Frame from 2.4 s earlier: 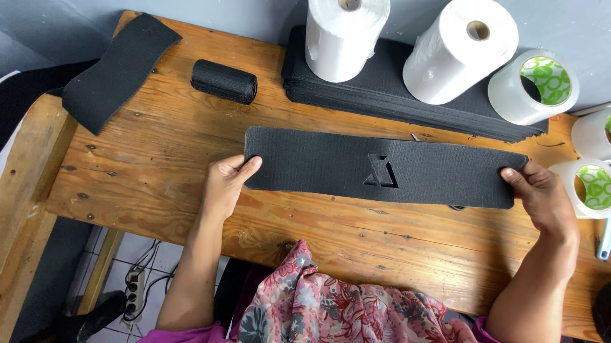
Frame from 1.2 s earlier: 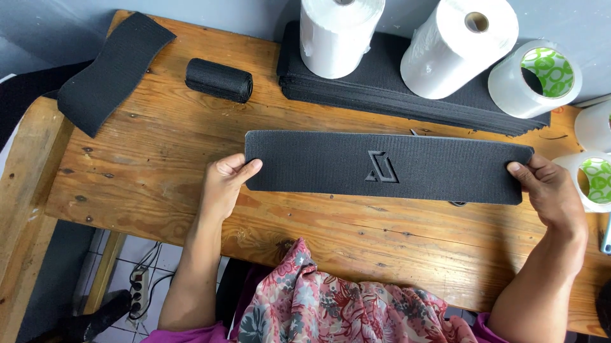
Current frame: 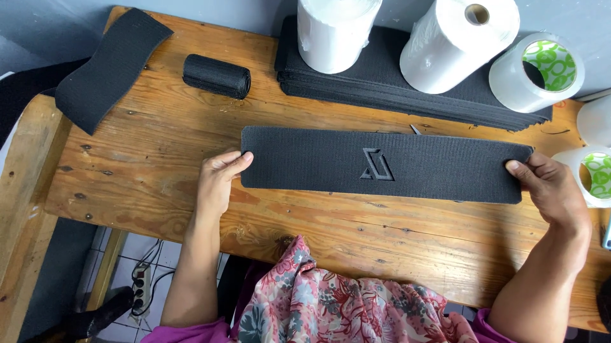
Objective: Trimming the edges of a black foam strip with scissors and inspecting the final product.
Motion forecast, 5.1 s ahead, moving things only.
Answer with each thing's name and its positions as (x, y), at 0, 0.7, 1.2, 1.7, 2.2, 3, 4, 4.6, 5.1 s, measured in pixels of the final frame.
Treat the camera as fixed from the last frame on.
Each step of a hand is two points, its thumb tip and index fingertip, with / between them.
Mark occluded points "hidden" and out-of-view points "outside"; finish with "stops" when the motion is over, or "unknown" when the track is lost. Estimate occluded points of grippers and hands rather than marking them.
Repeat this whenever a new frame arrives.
black foam strip with cut-out logo: (382, 165) (322, 172) (310, 184) (309, 183) (309, 183) (305, 181) (297, 184) stops
left hand: (251, 155)/(232, 175) (195, 156)/(181, 174) (188, 163)/(184, 163) (187, 165)/(179, 161) (187, 166)/(176, 160) (183, 162)/(175, 157) (428, 180)/(426, 174) (427, 173)/(424, 176) (427, 172)/(426, 178)
right hand: (510, 164)/(522, 179) (455, 180)/(481, 200) (431, 198)/(454, 216) (430, 194)/(451, 212) (431, 192)/(452, 210) (427, 191)/(450, 207) (411, 195)/(407, 201) stops

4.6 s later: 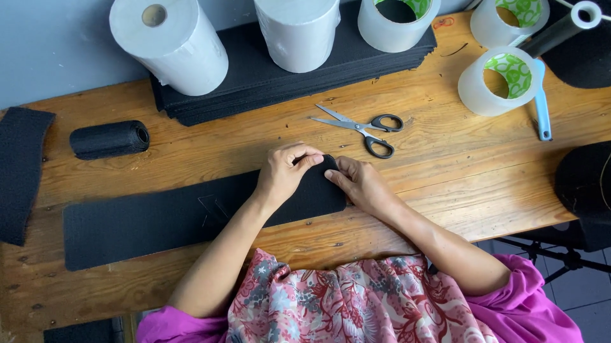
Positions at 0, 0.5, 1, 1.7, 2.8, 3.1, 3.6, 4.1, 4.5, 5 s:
left hand: (324, 154)/(324, 157) (323, 153)/(324, 159) (323, 160)/(319, 155) (317, 157)/(314, 157) (319, 158)/(317, 157) (318, 159)/(316, 155) (311, 158)/(314, 153) (303, 157)/(306, 153) (317, 162)/(315, 155) (316, 161)/(316, 159)
right hand: (332, 174)/(336, 181) (332, 173)/(335, 182) (331, 171)/(334, 178) (334, 200)/(339, 204) (338, 202)/(342, 209) (338, 203)/(343, 208) (326, 221)/(329, 208) (320, 220)/(324, 206) (336, 202)/(343, 201) (336, 195)/(340, 198)

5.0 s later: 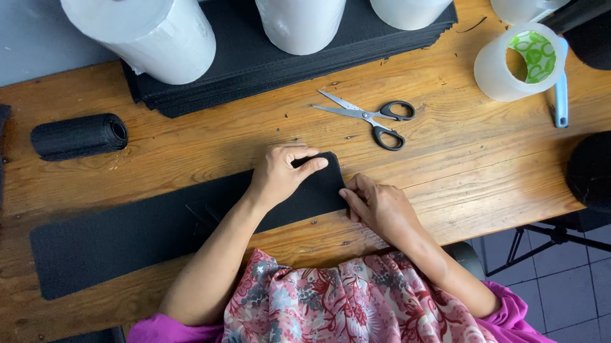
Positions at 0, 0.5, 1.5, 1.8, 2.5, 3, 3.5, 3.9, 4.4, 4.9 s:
black foam strip with cut-out logo: (192, 223) (182, 222) (180, 227) (180, 225) stops
black-handled scissors: (368, 115) (365, 115) (366, 190) (361, 193) (350, 194) stops
right hand: (345, 194)/(349, 196) (395, 135)/(394, 112) (364, 219)/(362, 211) (363, 216)/(361, 218) (352, 213)/(352, 218) (349, 213)/(349, 219) (344, 211)/(348, 218) (345, 214)/(347, 218) (346, 215)/(354, 219) (339, 225)/(363, 218)

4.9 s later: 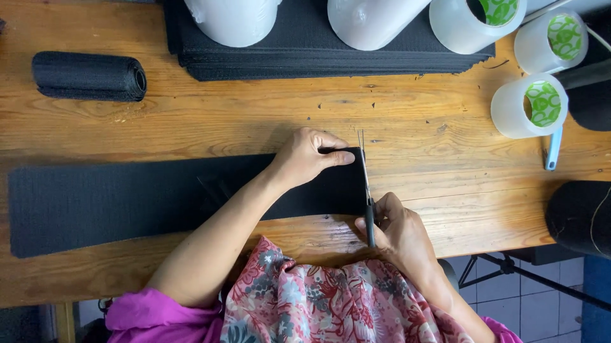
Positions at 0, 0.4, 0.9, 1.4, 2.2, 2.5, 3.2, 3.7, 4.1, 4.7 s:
right hand: (358, 223)/(378, 220) (357, 221)/(379, 220) (355, 222)/(380, 221) (357, 221)/(382, 221) (358, 220)/(381, 216) (361, 219)/(383, 216) (361, 218)/(384, 214) (362, 216)/(386, 213) stops

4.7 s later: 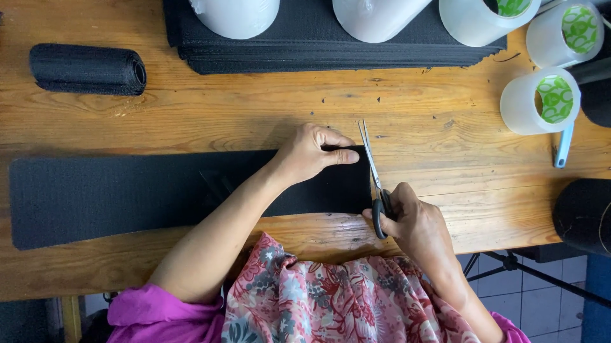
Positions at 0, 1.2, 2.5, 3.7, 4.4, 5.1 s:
black-handled scissors: (376, 179) (375, 177) (389, 176) (387, 171) (409, 157) (395, 150)
right hand: (370, 213)/(393, 210) (363, 210)/(388, 207) (388, 209)/(405, 194) (393, 205)/(412, 190) (419, 192)/(433, 177) (417, 160)/(419, 145)

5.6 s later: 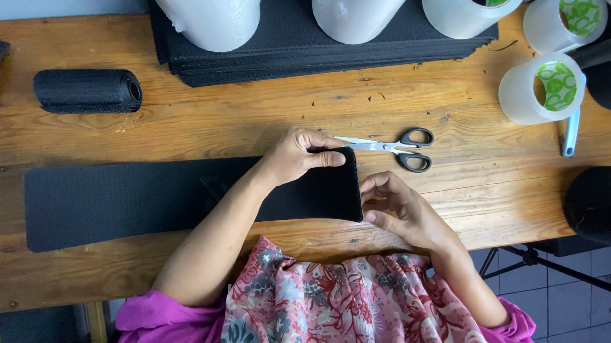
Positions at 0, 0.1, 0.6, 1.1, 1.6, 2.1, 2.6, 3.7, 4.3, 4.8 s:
black-handled scissors: (388, 147) (388, 147) (388, 147) (388, 147) (388, 147) (388, 147) (388, 147) (414, 140) (388, 172) (382, 170)
right hand: (366, 218)/(362, 190) (364, 227)/(360, 195) (361, 225)/(361, 195) (357, 227)/(365, 185) (354, 224)/(368, 182) (365, 225)/(371, 181) (371, 176)/(365, 153) (417, 166)/(422, 154) (395, 214)/(408, 187) (390, 212)/(401, 183)

